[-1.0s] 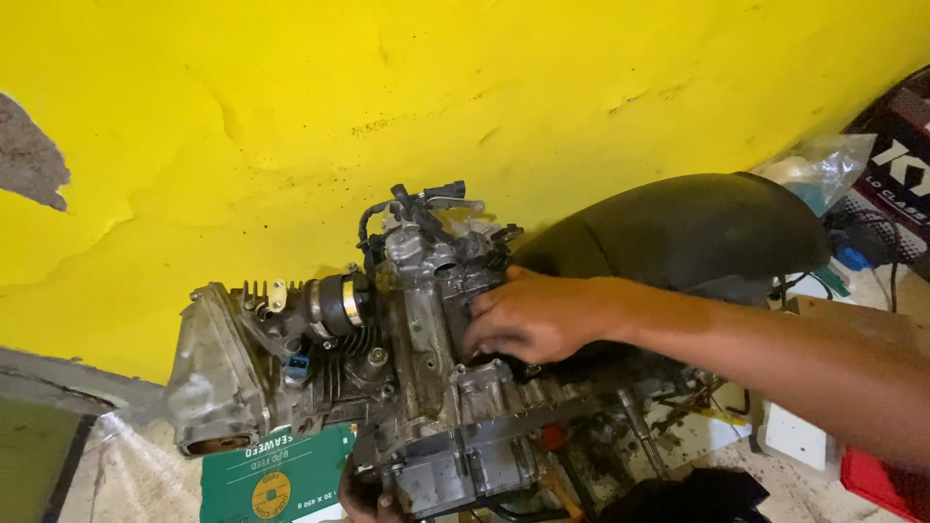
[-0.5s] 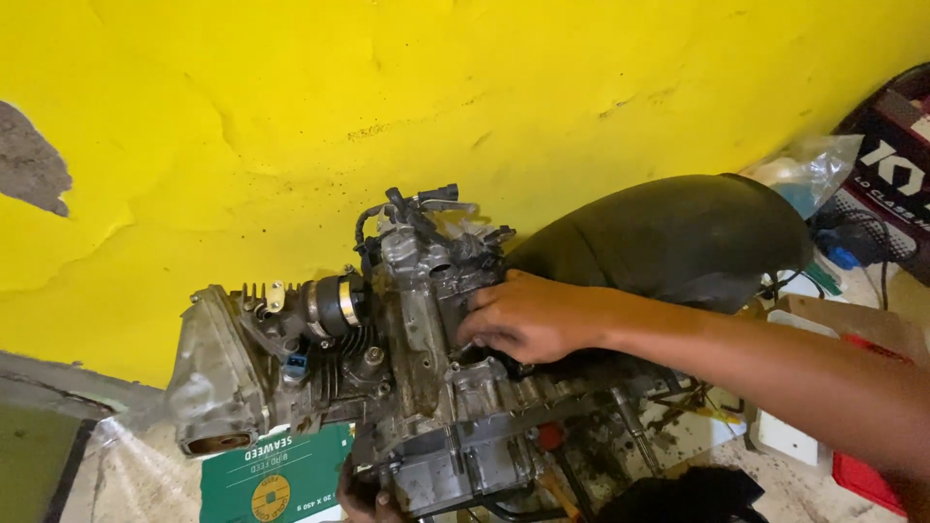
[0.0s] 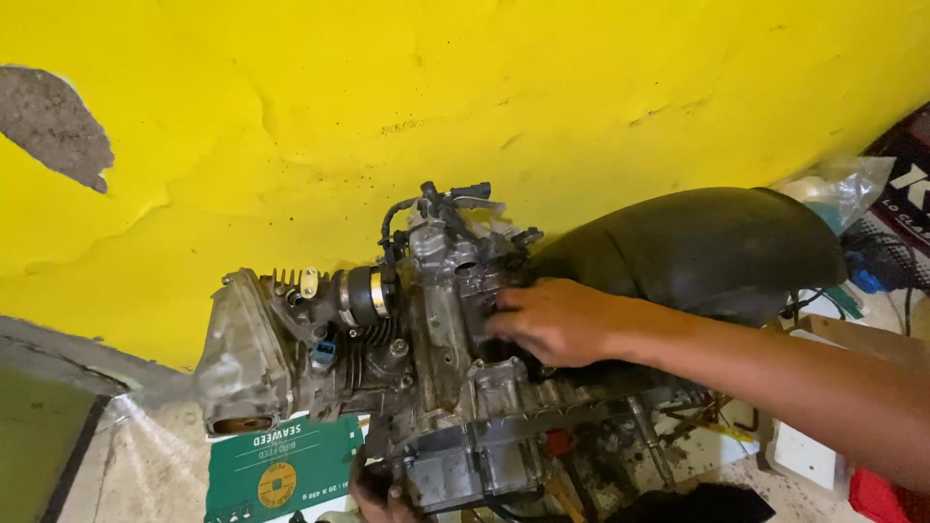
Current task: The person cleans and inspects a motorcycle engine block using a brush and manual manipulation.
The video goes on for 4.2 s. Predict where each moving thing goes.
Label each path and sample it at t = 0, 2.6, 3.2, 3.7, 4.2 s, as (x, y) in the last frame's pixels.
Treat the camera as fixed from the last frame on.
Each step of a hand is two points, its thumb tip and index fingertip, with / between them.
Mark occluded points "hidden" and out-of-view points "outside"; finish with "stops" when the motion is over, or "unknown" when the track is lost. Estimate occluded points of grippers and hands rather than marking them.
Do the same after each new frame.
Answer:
small dark cleaning brush: (490, 323) (490, 302) (493, 315) (490, 313) (456, 290)
right hand: (519, 333)/(493, 326) (515, 323)/(507, 313) (525, 336)/(516, 324) (512, 322)/(498, 312) (469, 306)/(462, 289)

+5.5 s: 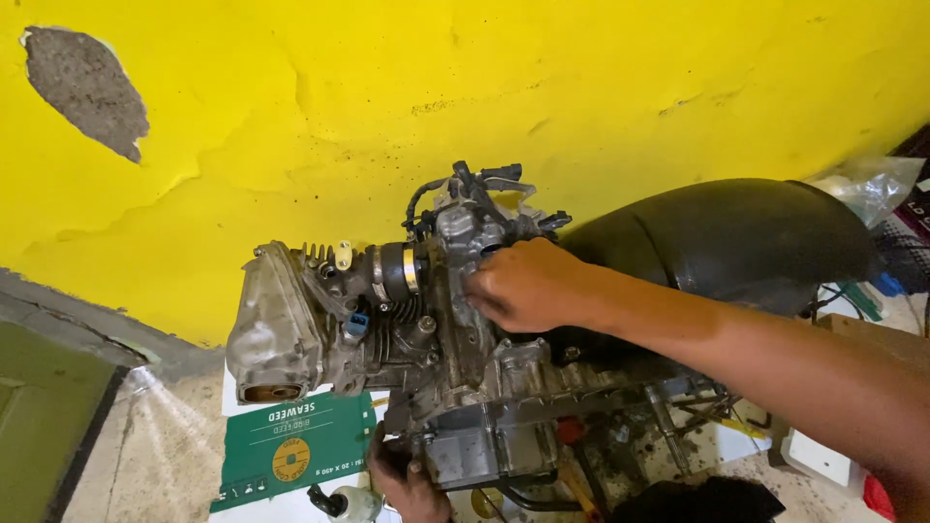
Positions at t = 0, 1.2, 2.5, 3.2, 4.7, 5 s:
small dark cleaning brush: (474, 295) (454, 299) (467, 364) (482, 384) (476, 326) (489, 362)
right hand: (486, 300)/(493, 299) (468, 311)/(476, 320) (483, 365)/(492, 365) (499, 385)/(505, 381) (478, 340)/(490, 341) (500, 374)/(517, 371)

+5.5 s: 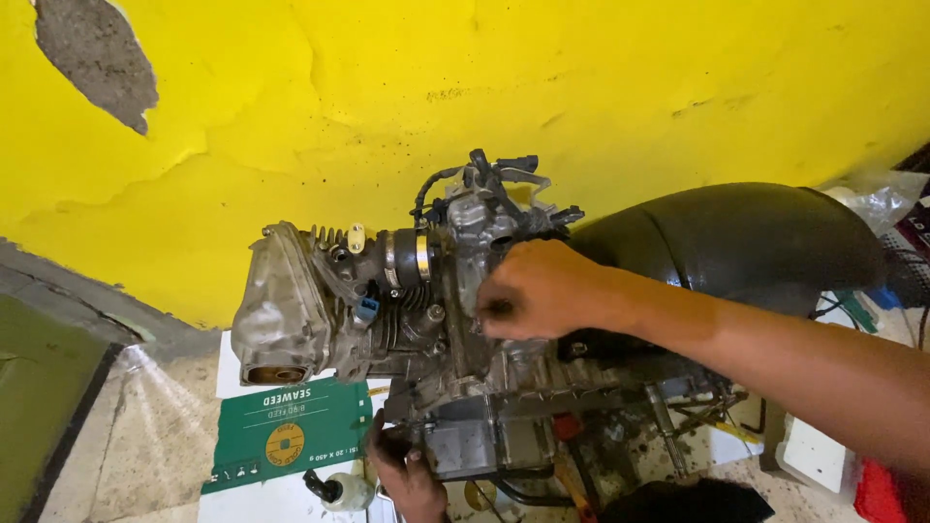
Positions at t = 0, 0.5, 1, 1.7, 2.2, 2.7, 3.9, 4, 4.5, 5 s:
small dark cleaning brush: (491, 311) (502, 293) (519, 301) (503, 319) (514, 295) (525, 276) (513, 260) (513, 260) (521, 261) (532, 272)
right hand: (495, 334)/(500, 326) (496, 315)/(485, 305) (512, 323)/(497, 322) (514, 324)/(496, 325) (517, 302)/(499, 303) (533, 283)/(521, 275) (527, 278)/(526, 260) (526, 281)/(515, 255) (535, 276)/(528, 256) (555, 278)/(548, 257)

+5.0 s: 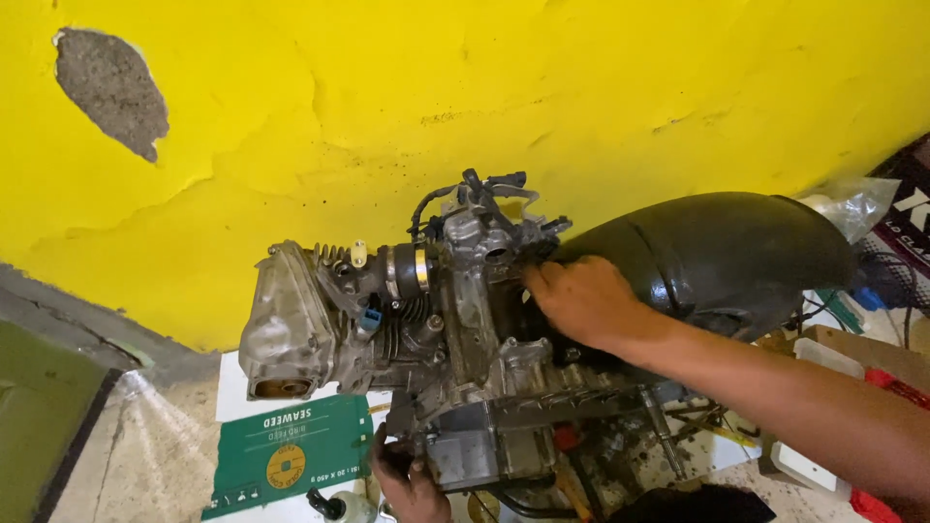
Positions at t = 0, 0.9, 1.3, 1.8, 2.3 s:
right hand: (549, 289)/(542, 269) (552, 293)/(537, 269) (550, 300)/(539, 282) (524, 296)/(530, 284) (523, 304)/(540, 305)

